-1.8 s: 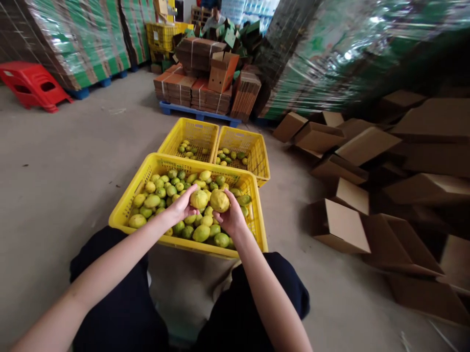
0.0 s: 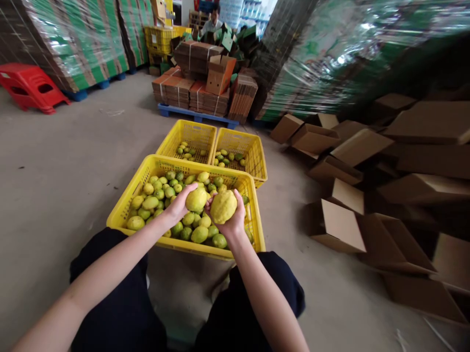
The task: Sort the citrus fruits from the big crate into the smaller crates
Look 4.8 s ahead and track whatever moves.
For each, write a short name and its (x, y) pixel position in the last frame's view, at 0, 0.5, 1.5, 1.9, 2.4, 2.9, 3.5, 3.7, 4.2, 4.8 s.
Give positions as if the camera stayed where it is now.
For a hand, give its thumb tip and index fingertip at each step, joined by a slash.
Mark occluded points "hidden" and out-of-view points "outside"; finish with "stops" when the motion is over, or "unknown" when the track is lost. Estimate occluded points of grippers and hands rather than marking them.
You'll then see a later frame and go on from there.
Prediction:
smooth yellow-green lemon: (196, 199) (189, 193) (197, 194) (201, 194) (198, 186) (198, 188) (194, 191) (190, 193) (191, 187) (190, 205)
large bumpy yellow lemon: (223, 206) (219, 205) (217, 202) (218, 202) (220, 193) (220, 195) (212, 196) (210, 198) (218, 196) (220, 207)
left hand: (197, 183)/(201, 189) (186, 181)/(198, 185) (190, 185)/(205, 190) (199, 188)/(207, 189) (206, 199)/(199, 177) (203, 200)/(202, 180) (195, 183)/(195, 182) (199, 187)/(192, 186) (189, 180)/(199, 178) (197, 184)/(205, 197)
right hand: (232, 187)/(218, 192) (224, 187)/(213, 191) (221, 192)/(210, 196) (222, 192)/(215, 196) (211, 197)/(229, 182) (212, 202)/(224, 184) (217, 197)/(219, 183) (219, 192)/(212, 189) (230, 182)/(219, 186) (231, 189)/(213, 191)

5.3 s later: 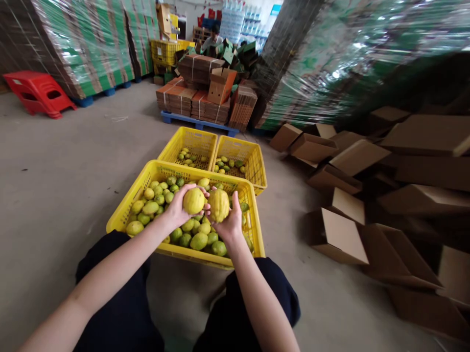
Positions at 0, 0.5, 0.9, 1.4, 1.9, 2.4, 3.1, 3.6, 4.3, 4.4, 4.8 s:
smooth yellow-green lemon: (194, 201) (192, 198) (190, 198) (192, 197) (192, 196) (194, 193) (198, 187) (200, 185) (179, 313) (178, 311) (200, 147)
large bumpy yellow lemon: (219, 205) (218, 207) (217, 206) (218, 207) (218, 209) (217, 200) (221, 195) (224, 193) (248, 214) (251, 218) (244, 220)
left hand: (196, 184)/(203, 192) (191, 186)/(198, 187) (189, 190)/(194, 184) (190, 185)/(199, 186) (190, 184)/(197, 183) (188, 187)/(199, 185) (200, 190)/(193, 177) (197, 186)/(199, 174) (181, 348)/(191, 331) (192, 333)/(200, 323) (164, 181)/(169, 176)
right hand: (231, 189)/(213, 190) (228, 191)/(217, 195) (223, 193)/(215, 192) (226, 191)/(217, 194) (226, 192)/(216, 193) (222, 193)/(214, 194) (215, 202)/(227, 189) (219, 201)/(232, 185) (258, 200)/(248, 199) (258, 202)/(250, 202) (250, 206)/(241, 205)

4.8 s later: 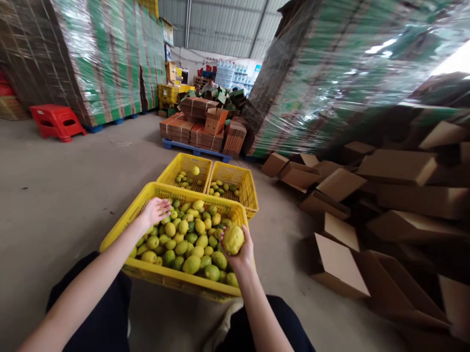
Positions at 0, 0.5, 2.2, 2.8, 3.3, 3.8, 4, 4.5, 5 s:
large bumpy yellow lemon: (234, 240) (200, 260) hidden hidden hidden hidden hidden hidden hidden
dark green lemon: hidden hidden hidden hidden (219, 236) (229, 233) (229, 234) (224, 225) (210, 227)
oval bright yellow lemon: hidden hidden hidden hidden hidden hidden hidden (185, 202) (190, 217)
left hand: (161, 200)/(166, 196) (169, 253)/(168, 247) (196, 237)/(204, 226) (197, 233)/(195, 229) (200, 206)/(201, 207) (162, 220)/(162, 217) (173, 219)/(175, 214) (185, 208)/(183, 200) (193, 226)/(194, 211)
right hand: (238, 226)/(231, 225) (199, 244)/(196, 246) (246, 226)/(238, 223) (236, 228)/(234, 223) (220, 218)/(218, 221) (231, 222)/(231, 223) (231, 222)/(231, 224) (220, 225)/(225, 219) (202, 233)/(213, 218)

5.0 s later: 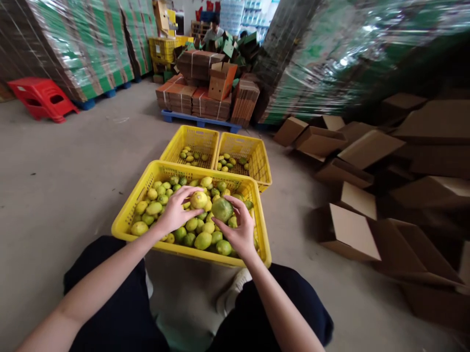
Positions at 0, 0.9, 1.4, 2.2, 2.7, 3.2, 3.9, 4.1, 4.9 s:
dark green lemon: (222, 209) (221, 200) (218, 200) (220, 196) (221, 203) (223, 207) (221, 207) (217, 202) (222, 193)
left hand: (203, 209)/(203, 193) (205, 204)/(205, 185) (201, 202)/(204, 186) (201, 208)/(199, 187) (195, 181)/(199, 187) (193, 186)/(203, 186) (195, 186)/(202, 190) (189, 190)/(200, 184) (193, 186)/(198, 184)
right hand: (214, 216)/(225, 199) (213, 207)/(227, 191) (209, 209)/(222, 191) (209, 203)/(223, 187) (226, 188)/(219, 193) (226, 188)/(220, 193) (224, 190)/(218, 194) (223, 193)/(217, 190) (221, 191)/(226, 186)

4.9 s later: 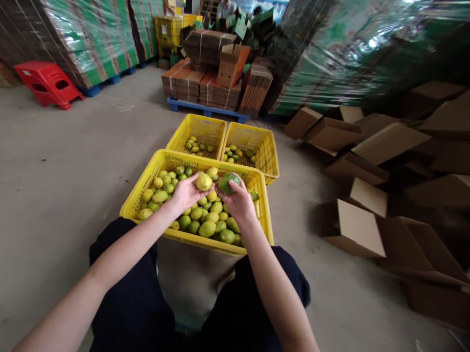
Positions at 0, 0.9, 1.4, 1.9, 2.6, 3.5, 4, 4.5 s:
dark green lemon: (229, 184) (229, 181) (224, 183) (220, 183) (221, 194) (224, 191) (225, 188) (228, 183)
left hand: (200, 176)/(205, 174) (213, 194)/(210, 169) (203, 177)/(205, 169) (197, 175)/(203, 169) (200, 182)/(210, 182) (198, 182)/(205, 183) (198, 180)/(206, 180) (212, 188)/(203, 170)
right hand: (228, 182)/(233, 177) (219, 191)/(237, 173) (221, 190)/(227, 178) (222, 187)/(225, 175) (222, 179)/(213, 192) (229, 177)/(216, 191) (233, 177)/(221, 188) (218, 189)/(238, 176)

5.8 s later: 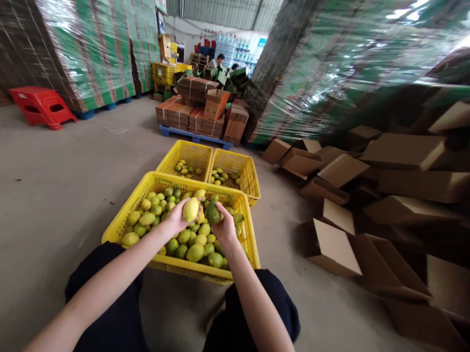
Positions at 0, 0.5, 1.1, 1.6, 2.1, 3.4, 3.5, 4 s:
dark green lemon: (214, 212) (218, 217) (219, 218) (215, 207) (214, 210) (218, 200) (217, 199) (213, 213)
oval bright yellow lemon: (191, 209) (189, 210) (189, 213) (193, 208) (192, 209) (201, 197) (200, 197) (194, 212)
left hand: (191, 198)/(201, 198) (194, 195)/(199, 198) (194, 200)/(198, 201) (193, 202)/(199, 201) (193, 201)/(198, 205) (201, 205)/(198, 188) (199, 203)/(197, 188) (195, 201)/(196, 202)
right hand: (216, 203)/(215, 202) (221, 202)/(215, 206) (221, 204)/(218, 205) (218, 204)/(217, 203) (220, 199)/(211, 211) (213, 211)/(227, 195) (213, 211)/(228, 195) (215, 204)/(214, 205)

